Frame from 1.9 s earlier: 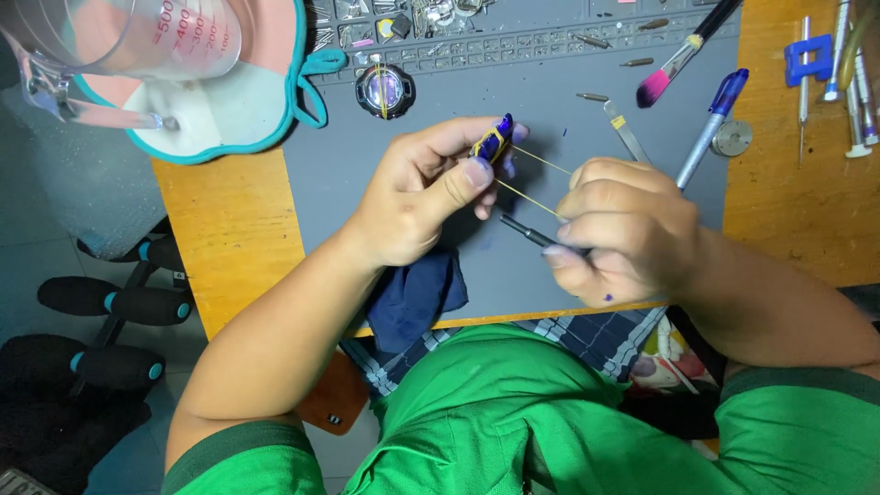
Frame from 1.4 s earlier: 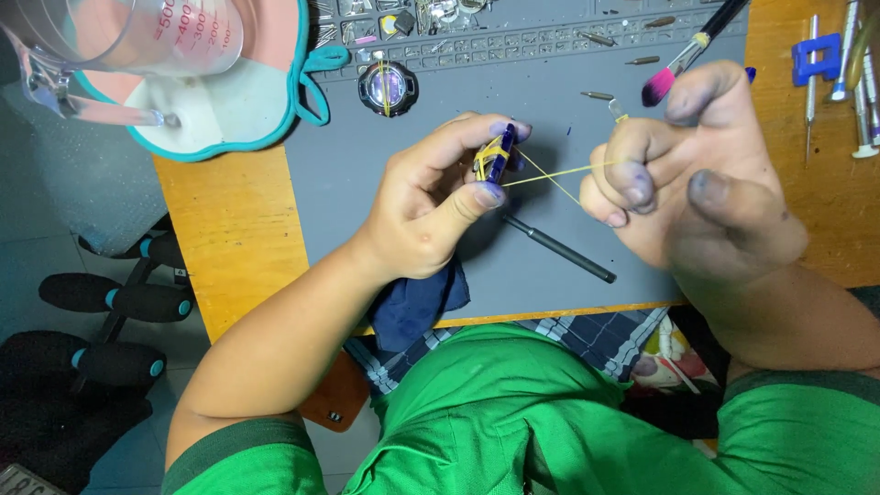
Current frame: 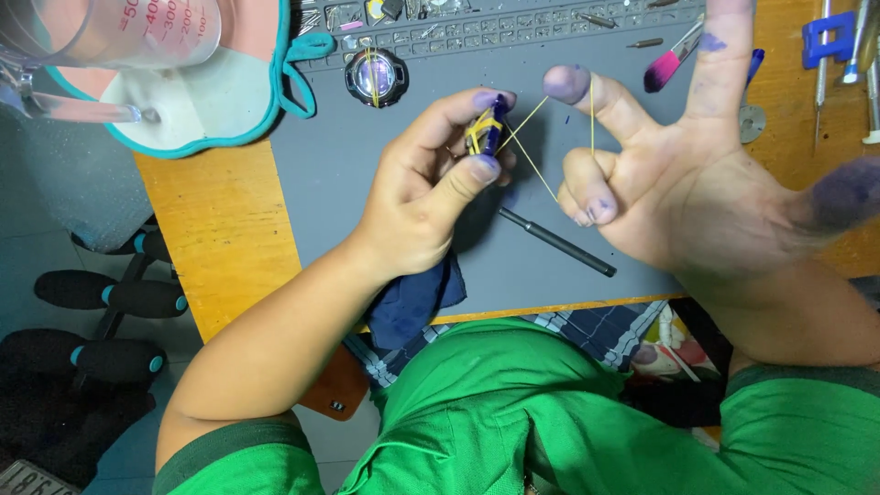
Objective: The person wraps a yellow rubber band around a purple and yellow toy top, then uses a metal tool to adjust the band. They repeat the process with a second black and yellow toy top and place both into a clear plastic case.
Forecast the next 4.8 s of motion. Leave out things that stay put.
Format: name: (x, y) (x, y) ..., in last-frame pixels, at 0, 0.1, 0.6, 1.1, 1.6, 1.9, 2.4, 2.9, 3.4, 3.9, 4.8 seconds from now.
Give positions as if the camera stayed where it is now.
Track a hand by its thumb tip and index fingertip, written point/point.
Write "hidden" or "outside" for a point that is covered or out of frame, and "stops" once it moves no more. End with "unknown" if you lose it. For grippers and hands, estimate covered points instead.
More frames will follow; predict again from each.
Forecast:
purple watch-like toy top with yellow bands: (487, 129) (476, 124) (513, 179) (525, 164) (503, 177) (495, 168) (513, 180) (505, 166) (513, 191) (507, 227) (509, 194)
yellow rubber band: (532, 162) (531, 159) (580, 149) (550, 142) (521, 184) (497, 178) (513, 188) (540, 158) (557, 193) (543, 240) (525, 192)
left hand: (490, 163)/(494, 101) (476, 158)/(479, 96) (512, 202)/(527, 141) (523, 194)/(512, 141) (513, 189)/(498, 144) (502, 189)/(501, 150) (513, 221)/(533, 142) (505, 207)/(526, 129) (509, 232)/(535, 158) (482, 247)/(542, 212) (493, 222)/(535, 181)
right hand: outside outside outside (807, 250)/(650, 14) (648, 231)/(563, 72) (582, 220)/(553, 83) (620, 236)/(575, 101) (647, 262)/(634, 143) (588, 248)/(601, 149) (549, 269)/(546, 261) (559, 208)/(571, 224)

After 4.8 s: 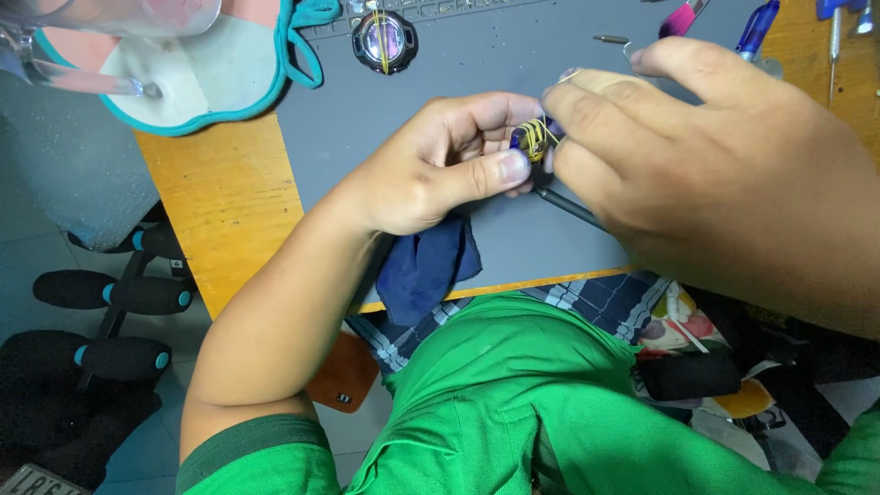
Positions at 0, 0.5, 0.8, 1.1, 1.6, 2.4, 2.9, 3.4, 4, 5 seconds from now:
purple watch-like toy top with yellow bands: (533, 140) (540, 146) (535, 139) (535, 130) (536, 118) (537, 96) (520, 76) (523, 80) (516, 81) (549, 91)
yellow rubber band: (551, 135) (553, 137) (551, 131) (555, 126) (556, 124) (548, 105) (529, 83) (532, 84) (520, 88) hidden
left hand: (521, 166)/(558, 129) (525, 175)/(557, 126) (516, 166)/(559, 112) (512, 159)/(528, 93) (525, 138)/(538, 82) (526, 105)/(537, 75) (501, 86)/(516, 62) (506, 84)/(522, 59) (491, 86)/(510, 61) (528, 102)/(540, 69)
right hand: (589, 147)/(599, 167) (610, 149)/(614, 173) (593, 141)/(602, 165) (609, 187)/(587, 152) (575, 199)/(562, 144) (556, 175)/(547, 113) (555, 160)/(534, 97) (550, 164)/(532, 94) (538, 183)/(525, 101) (592, 99)/(603, 42)

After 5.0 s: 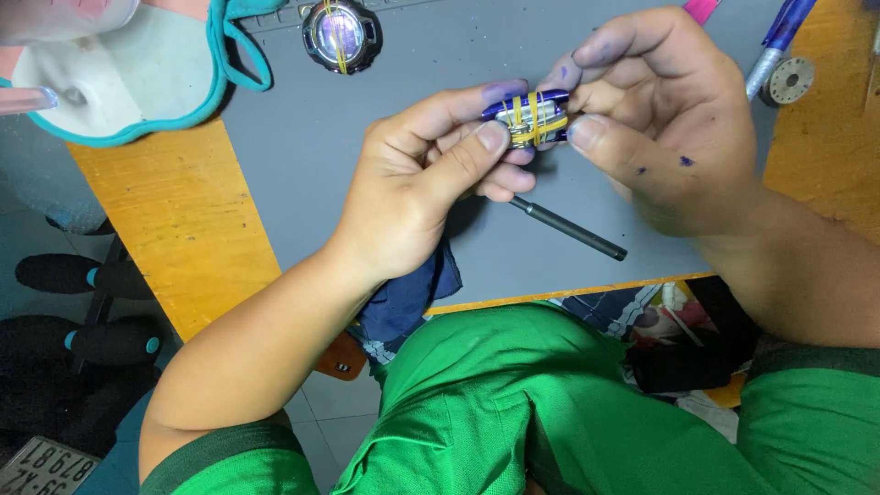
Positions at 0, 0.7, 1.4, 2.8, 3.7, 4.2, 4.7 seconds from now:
purple watch-like toy top with yellow bands: (528, 120) (535, 124) (541, 143) (528, 140) (537, 141) stops
left hand: (500, 138)/(518, 91) (505, 147)/(523, 98) (524, 165)/(538, 122) (520, 181)/(502, 85) (503, 168)/(504, 157) stops
right hand: (580, 129)/(596, 60) (569, 133)/(600, 68) (554, 149)/(600, 68) (560, 147)/(581, 118) (530, 165)/(557, 110) (533, 162)/(560, 111) (530, 168)/(552, 112)

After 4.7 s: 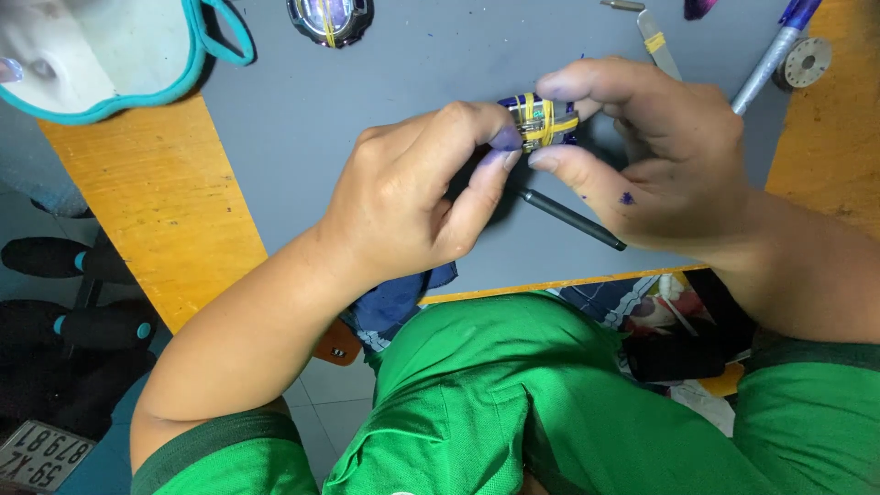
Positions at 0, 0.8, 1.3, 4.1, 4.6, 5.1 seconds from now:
purple watch-like toy top with yellow bands: (540, 121) (556, 141) (562, 125) (475, 94) (477, 98) (476, 120)
left hand: (502, 152)/(502, 138) (512, 150)/(525, 109) (518, 155)/(533, 107) (499, 119)/(511, 38) (491, 125)/(490, 74) (507, 135)/(509, 105)
right hand: (533, 150)/(559, 88) (522, 159)/(542, 105) (545, 155)/(601, 85) outside outside outside

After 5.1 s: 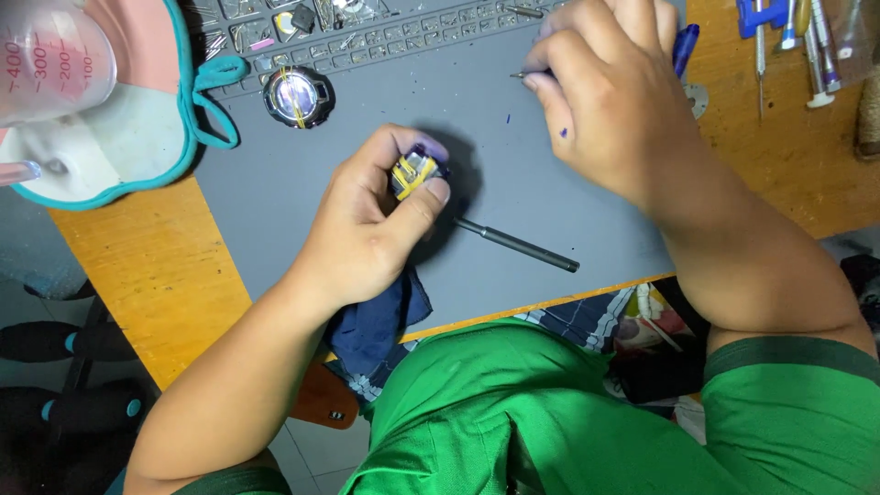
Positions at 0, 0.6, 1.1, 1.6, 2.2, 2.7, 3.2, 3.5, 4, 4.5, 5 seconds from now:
purple watch-like toy top with yellow bands: (417, 175) (400, 193) (398, 197) (405, 192) (369, 158) (382, 161) (386, 171) (373, 161) (420, 160) (428, 177) (430, 186)
small metal screwdriver bit: (524, 74) (470, 161) (475, 185) (472, 193) (440, 137) (447, 146) (453, 170) (445, 156) (503, 164) (486, 187) (484, 202)
dark gray screwdriver handle: (517, 245) (517, 245) (517, 245) (517, 245) (508, 230) (531, 138) (528, 163) (536, 161) (598, 143) (584, 174) (588, 189)
left hand: (442, 184)/(442, 161) (456, 206)/(433, 162) (443, 201)/(443, 182) (455, 200)/(445, 192) (414, 148)/(411, 150) (424, 155)/(419, 161) (428, 176)/(418, 181) (421, 166)/(412, 170) (420, 187)/(453, 128) (428, 199)/(464, 141) (428, 202)/(476, 151)
right hand: (539, 74)/(545, 71) (472, 168)/(477, 158) (471, 188)/(474, 181) (469, 173)/(482, 181) (515, 237)/(523, 214) (530, 132)/(534, 126) (523, 152)/(513, 144) (606, 140)/(571, 96) (644, 145)/(617, 116) (590, 169)/(594, 153) (583, 189)/(586, 171)

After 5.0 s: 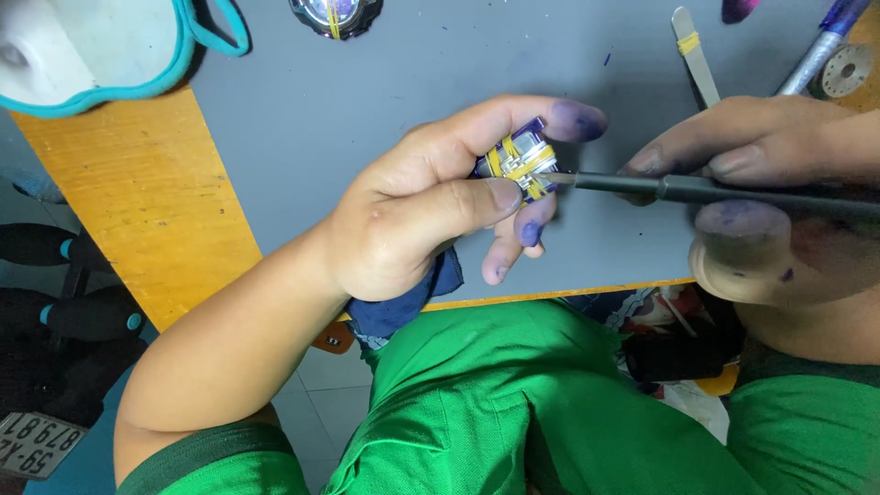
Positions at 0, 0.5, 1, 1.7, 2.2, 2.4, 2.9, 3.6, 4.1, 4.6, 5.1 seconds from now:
purple watch-like toy top with yellow bands: (520, 164) (511, 168) (505, 177) (506, 182) (503, 194) (502, 194) (493, 192) (499, 191) (493, 174) (494, 147) (508, 147)
small metal screwdriver bit: (558, 179) (551, 178) (548, 184) (545, 194) (544, 206) (543, 206) (535, 206) (539, 204) (581, 186) (584, 166) (555, 161)
dark gray screwdriver handle: (729, 194) (718, 165) (706, 148) (711, 197) (702, 190) (702, 190) (694, 191) (698, 196) (723, 211) (724, 193) (713, 194)
left hand: (519, 190)/(589, 121) (545, 209)/(565, 162) (538, 212)/(551, 174) (538, 218)/(551, 180) (542, 226)/(549, 189) (541, 224)/(550, 191) (540, 213)/(534, 188) (528, 218)/(541, 185) (520, 199)/(532, 163) (502, 185)/(536, 120) (481, 137)/(546, 119)
right hand: (725, 193)/(733, 168) (724, 158)/(676, 153) (711, 139)/(715, 115) (700, 186)/(655, 173) (734, 186)/(715, 163) (728, 187)/(713, 163) (715, 186)/(698, 166) (725, 196)/(709, 169) (796, 243)/(703, 202) (802, 228)/(719, 184) (738, 197)/(731, 179)

